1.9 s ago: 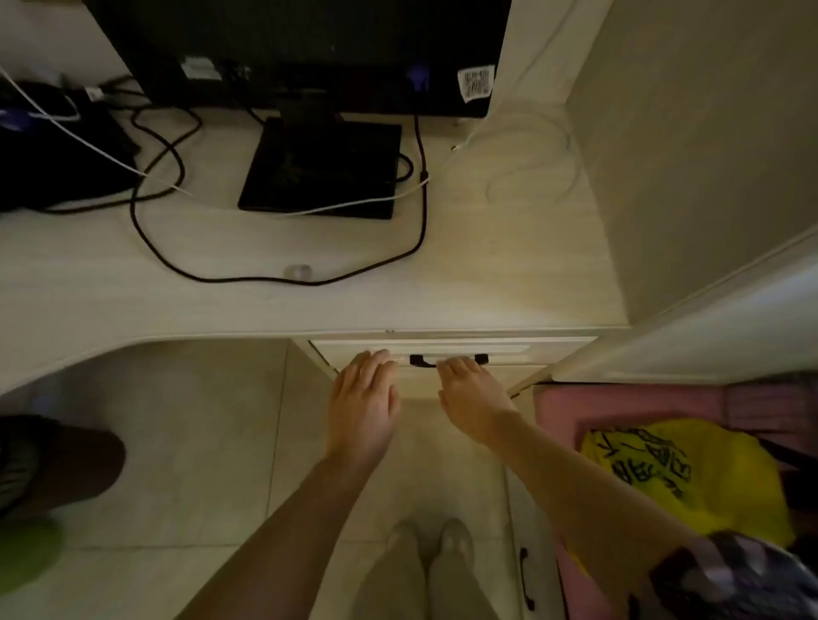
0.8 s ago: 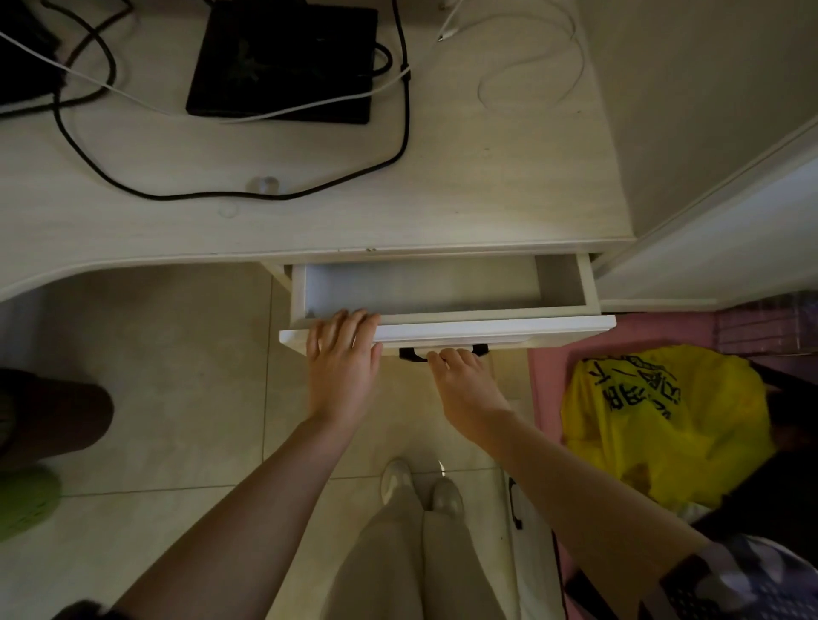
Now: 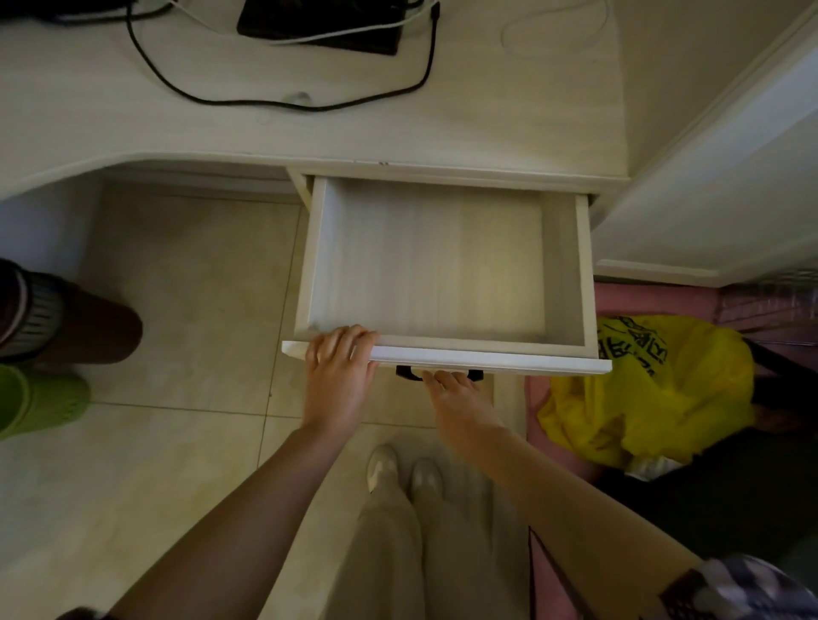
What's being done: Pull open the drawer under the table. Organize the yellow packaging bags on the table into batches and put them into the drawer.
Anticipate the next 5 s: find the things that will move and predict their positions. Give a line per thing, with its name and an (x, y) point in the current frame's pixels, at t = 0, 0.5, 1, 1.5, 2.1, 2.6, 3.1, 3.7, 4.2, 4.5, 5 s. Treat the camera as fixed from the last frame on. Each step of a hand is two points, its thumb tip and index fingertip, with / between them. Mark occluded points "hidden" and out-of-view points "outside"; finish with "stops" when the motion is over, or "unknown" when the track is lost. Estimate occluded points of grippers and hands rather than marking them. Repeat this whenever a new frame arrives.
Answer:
white wooden drawer with black handle: (447, 275) (448, 279) (446, 274) (476, 249) (476, 249) (476, 249) hidden hidden hidden hidden hidden
left hand: (371, 365)/(370, 338) (370, 402)/(368, 383) (350, 420)/(356, 386) (160, 522)/(161, 483) outside outside outside outside outside outside outside
right hand: (441, 405)/(427, 365) (438, 439)/(427, 399) (429, 444)/(419, 411) (243, 468)/(241, 433) outside outside outside outside outside outside outside

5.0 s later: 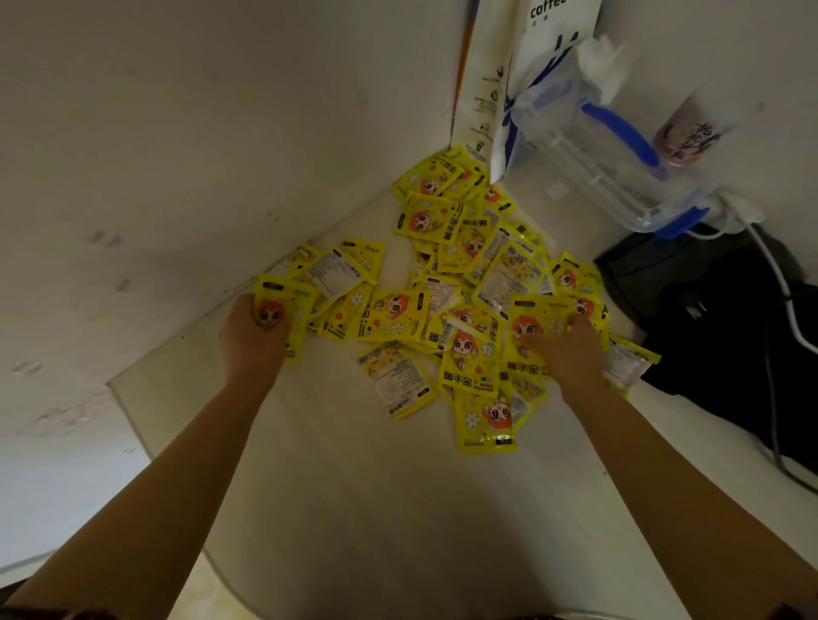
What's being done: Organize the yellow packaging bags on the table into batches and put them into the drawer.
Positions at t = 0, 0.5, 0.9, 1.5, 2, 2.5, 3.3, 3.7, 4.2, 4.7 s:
bunch of yellow packets, cartoon side up: (279, 314) (317, 284) (317, 287) (309, 313) (331, 302) (345, 321) (297, 340) (345, 429) (408, 537) outside
bunch of yellow packets, cartoon side up: (539, 332) (522, 285) (522, 286) (530, 274) (519, 258) (511, 257) (548, 283) (553, 391) (568, 572) outside
left hand: (285, 315)/(274, 311) (318, 277)/(310, 275) (323, 282)/(312, 276) (317, 312)/(307, 300) (336, 298)/(321, 298) (349, 321)/(327, 305) (305, 337)/(289, 328) (350, 426)/(340, 417) (412, 540)/(409, 535) outside
right hand: (517, 332)/(562, 319) (501, 277)/(555, 280) (499, 276)/(551, 284) (508, 264)/(532, 271) (501, 252)/(527, 255) (493, 253)/(513, 255) (532, 278)/(548, 276) (539, 381)/(553, 367) (555, 559)/(569, 539) outside

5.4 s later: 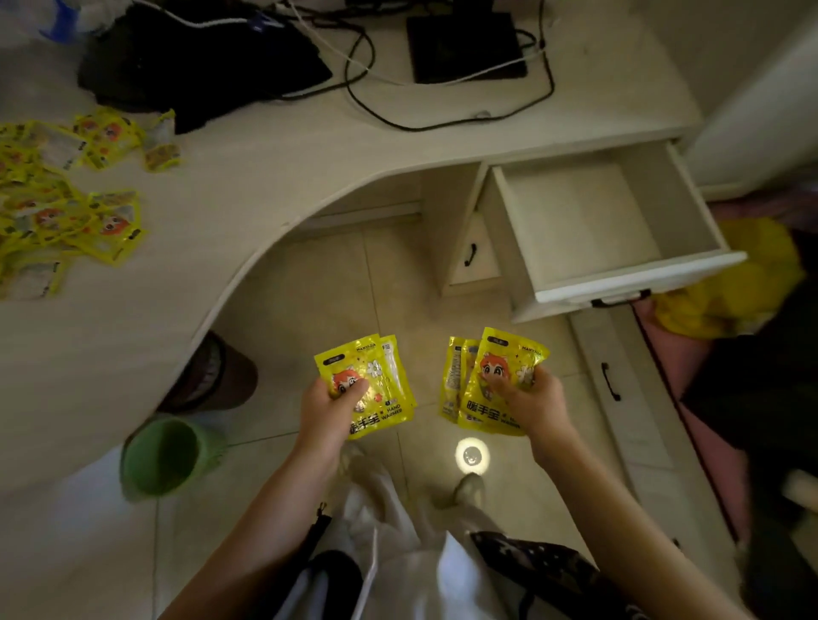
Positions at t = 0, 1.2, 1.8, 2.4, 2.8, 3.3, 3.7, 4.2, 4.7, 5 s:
bunch of yellow packets, cartoon side up: (364, 385) (570, 250) (551, 242) (545, 263) (545, 262) (545, 262) (545, 262) hidden hidden hidden
bunch of yellow packets, cartoon side up: (496, 381) (690, 245) (622, 211) (589, 249) (583, 246) (583, 246) (583, 246) hidden hidden hidden
left hand: (365, 382)/(358, 380) (571, 245)/(566, 242) (552, 237)/(546, 235) (543, 261)/(537, 263) (563, 243)/(540, 243) (547, 258)/(534, 254) (477, 330)/(465, 324) (321, 403)/(313, 399) (180, 345)/(177, 345) (118, 319)/(119, 319)
right hand: (486, 372)/(495, 363) (673, 244)/(679, 243) (609, 214)/(612, 212) (599, 253)/(596, 251) (633, 234)/(623, 233) (593, 230)/(582, 232) (506, 281)/(494, 279) (366, 316)/(368, 318) (215, 267)/(220, 270) (148, 238)/(150, 239)

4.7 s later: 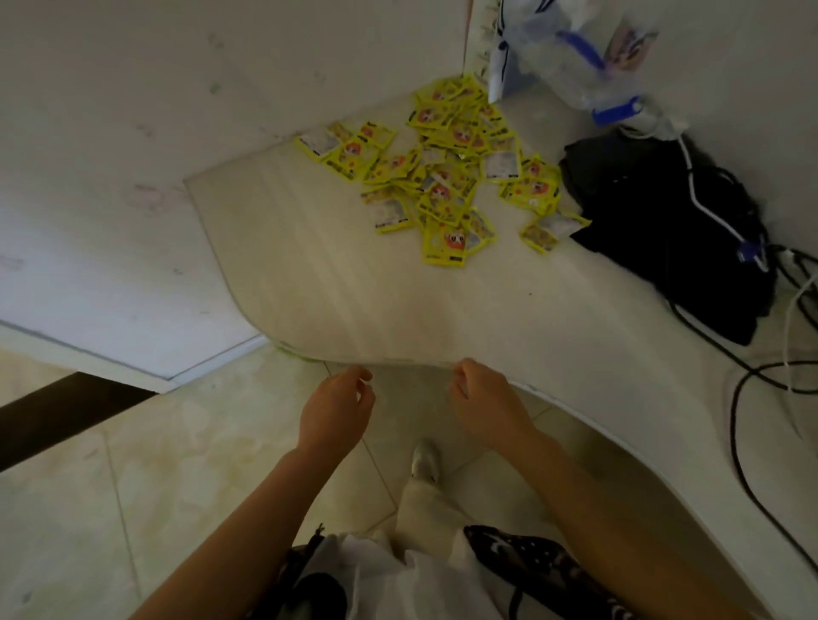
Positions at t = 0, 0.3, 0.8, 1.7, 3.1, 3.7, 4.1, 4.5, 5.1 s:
bunch of yellow packets, label side up: (390, 208) (390, 208) (390, 208) (376, 225) (364, 165) (356, 187) (348, 165) (366, 121) (374, 141)
bunch of yellow packets, cartoon side up: (446, 243) (446, 243) (446, 243) (448, 247) (453, 182) (456, 195) (471, 185) (503, 152) (511, 156)
left hand: (367, 381)/(368, 372) (374, 312)/(376, 307) (359, 227)/(361, 224) (375, 228)/(357, 210) (364, 178)/(352, 163) (350, 192)/(343, 175) (344, 170)/(339, 159) (360, 127)/(357, 117) (371, 142)/(361, 130)
right hand: (454, 375)/(454, 372) (455, 297)/(456, 292) (449, 224)/(463, 228) (441, 247)/(473, 219) (444, 188)/(460, 176) (448, 205)/(472, 177) (458, 193)/(477, 185) (492, 157)/(511, 157) (499, 158)/(520, 159)

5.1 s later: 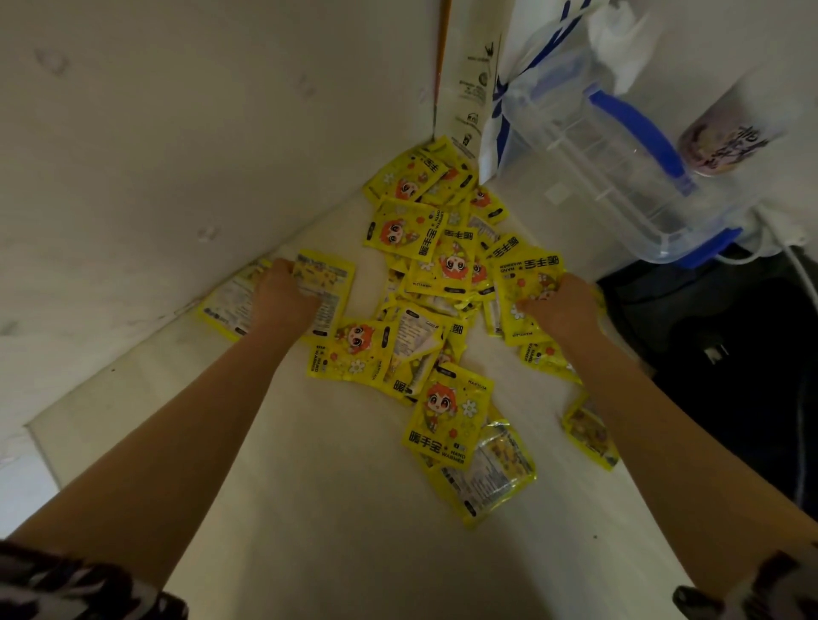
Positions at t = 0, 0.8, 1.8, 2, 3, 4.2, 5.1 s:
bunch of yellow packets, label side up: (320, 293) (282, 373) outside outside outside outside outside
bunch of yellow packets, cartoon side up: (533, 297) (555, 348) outside outside outside outside outside
left hand: (316, 298)/(296, 274) (290, 374)/(269, 356) outside outside outside outside outside
right hand: (515, 302)/(543, 293) (541, 365)/(569, 339) outside outside outside outside outside

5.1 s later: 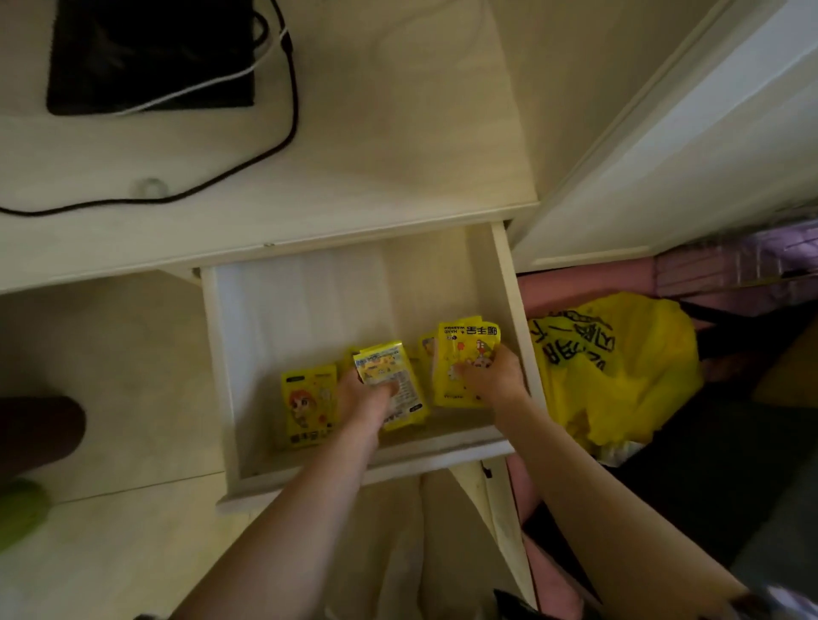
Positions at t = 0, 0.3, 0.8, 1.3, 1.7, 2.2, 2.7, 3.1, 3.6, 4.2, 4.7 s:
left hand: (398, 382)/(384, 367) (399, 391)/(394, 379) (361, 400)/(359, 381) (310, 465)/(308, 439) (177, 608)/(171, 576) outside outside outside outside outside outside
right hand: (455, 365)/(469, 352) (454, 370)/(471, 356) (479, 385)/(490, 375) (433, 420)/(432, 395) (272, 506)/(270, 471) outside outside outside outside outside outside

